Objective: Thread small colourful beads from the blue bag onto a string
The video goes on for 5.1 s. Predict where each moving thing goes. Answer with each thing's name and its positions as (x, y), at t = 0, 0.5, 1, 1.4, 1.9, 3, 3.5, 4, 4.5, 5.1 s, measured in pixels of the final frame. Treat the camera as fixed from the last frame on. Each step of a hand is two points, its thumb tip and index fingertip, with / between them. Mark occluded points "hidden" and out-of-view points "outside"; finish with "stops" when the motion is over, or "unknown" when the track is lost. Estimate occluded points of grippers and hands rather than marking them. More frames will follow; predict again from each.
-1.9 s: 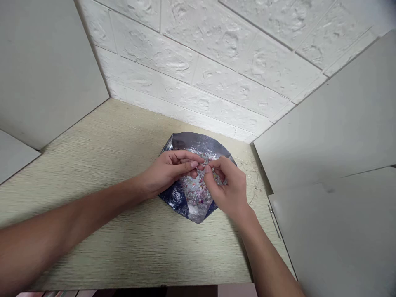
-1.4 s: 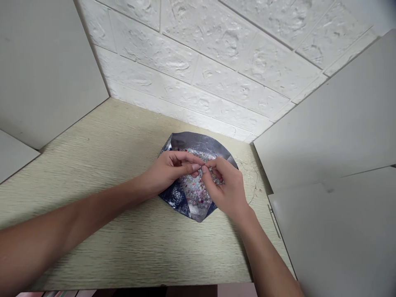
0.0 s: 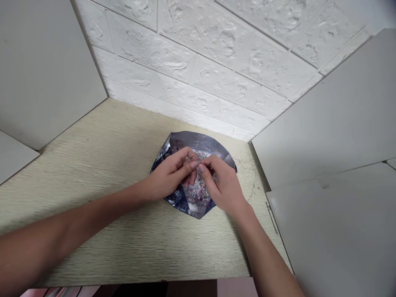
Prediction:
thin beading string: (249, 171) (249, 170) (196, 142) (248, 169) stops
left hand: (201, 163)/(195, 168) (193, 149)/(187, 156) (177, 148)/(179, 147) (193, 165)/(194, 169) (193, 167)/(192, 169) (190, 172)/(190, 170) (189, 172)/(191, 172) (191, 171)/(189, 174) (191, 165)/(195, 164) (192, 160)/(197, 159)
right hand: (202, 168)/(200, 173) (203, 167)/(201, 168) (215, 161)/(213, 157) (199, 173)/(190, 159) (191, 178)/(191, 157) (206, 163)/(201, 154) (203, 165)/(198, 163) (205, 164)/(200, 161) (209, 162)/(204, 154) (205, 165)/(203, 163)

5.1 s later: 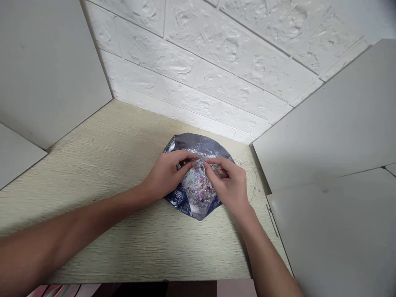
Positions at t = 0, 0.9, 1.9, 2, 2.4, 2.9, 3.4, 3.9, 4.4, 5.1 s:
thin beading string: (250, 172) (249, 172) (249, 171) (249, 171) (249, 172) (249, 172) (208, 145) (249, 172) stops
left hand: (195, 162)/(199, 160) (197, 165)/(199, 164) (196, 167)/(201, 166) (197, 168)/(201, 167) (198, 169)/(202, 169) (194, 161)/(193, 165) (190, 162)/(193, 162) (195, 165)/(198, 168) (197, 184)/(199, 182) (197, 182)/(194, 187)
right hand: (208, 167)/(205, 164) (208, 168)/(207, 168) (205, 170)/(204, 169) (205, 170)/(203, 169) (205, 167)/(205, 176) (213, 162)/(210, 160) (223, 159)/(221, 152) (203, 168)/(198, 166) (211, 164)/(207, 166) (211, 164)/(207, 164)

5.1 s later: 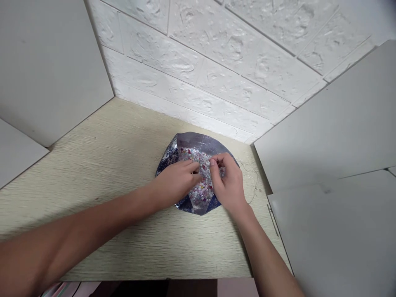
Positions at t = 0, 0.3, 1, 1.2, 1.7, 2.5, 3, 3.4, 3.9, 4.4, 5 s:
thin beading string: (251, 172) (258, 178) (259, 169) (263, 168) (268, 170) (266, 171) (267, 171) (268, 171) (270, 172) (270, 172) (264, 171)
left hand: (200, 181)/(196, 186) (200, 170)/(203, 172) (203, 166)/(202, 163) (204, 166)/(201, 163) (204, 167)/(201, 164) (204, 170)/(203, 170) (205, 172)/(206, 171) (205, 173)/(206, 165) (197, 150)/(193, 153) (201, 163)/(202, 165) (197, 166)/(198, 167)
right hand: (214, 163)/(210, 163) (230, 153)/(225, 152) (211, 165)/(206, 164) (211, 166)/(206, 165) (212, 167)/(207, 168) (209, 165)/(205, 174) (209, 170)/(213, 182) (207, 170)/(211, 180) (213, 163)/(211, 167) (220, 168)/(217, 148) (207, 167)/(204, 169)

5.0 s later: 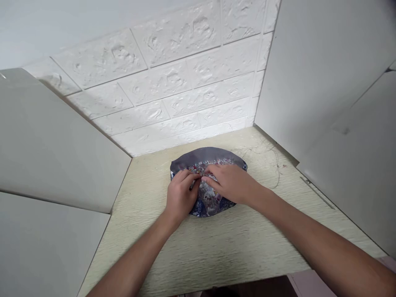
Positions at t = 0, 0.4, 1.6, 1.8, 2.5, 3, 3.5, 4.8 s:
left hand: (200, 179)/(202, 179) (200, 180)/(204, 179) (204, 179)/(207, 180) (202, 176)/(202, 173) (203, 177)/(201, 173) (203, 178)/(201, 174) (208, 183)/(204, 178) (196, 176)/(199, 176)
right hand: (206, 176)/(209, 177) (206, 177)/(212, 183) (213, 165)/(216, 175) (209, 172)/(212, 180) (210, 174)/(216, 181) (209, 174)/(215, 181) (207, 177)/(216, 186) (206, 173)/(204, 177)

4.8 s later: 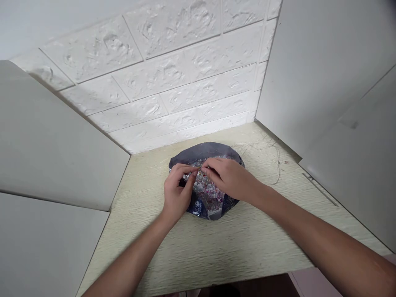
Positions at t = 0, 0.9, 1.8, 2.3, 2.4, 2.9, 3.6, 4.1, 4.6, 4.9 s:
left hand: (195, 174)/(198, 173) (206, 183)/(209, 184) (202, 175)/(198, 171) (203, 175)/(199, 171) stops
right hand: (205, 170)/(203, 174) (209, 167)/(209, 172) (207, 175)/(215, 183) (208, 173)/(217, 179) stops

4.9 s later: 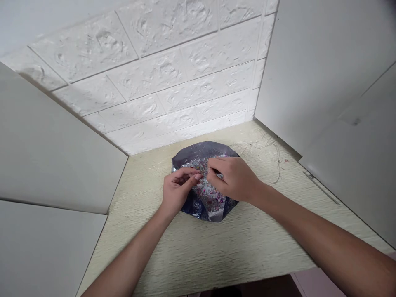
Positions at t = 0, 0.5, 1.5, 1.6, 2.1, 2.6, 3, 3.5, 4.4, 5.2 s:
thin beading string: (263, 146) (263, 146) (262, 146) (262, 146) (198, 155) (262, 146) stops
left hand: (202, 176)/(199, 174) (202, 176)/(200, 174) (203, 177)/(201, 174) (198, 174)/(197, 178) (176, 169)/(176, 171) (196, 176)/(198, 175) (199, 179)/(201, 177) (201, 178)/(204, 179) (201, 175)/(198, 170) (201, 175)/(199, 171)
right hand: (210, 172)/(218, 178) (209, 171)/(217, 178) (205, 173)/(211, 179) (207, 168)/(209, 173) (215, 158)/(211, 157) (202, 174)/(198, 175) (205, 168)/(204, 171) stops

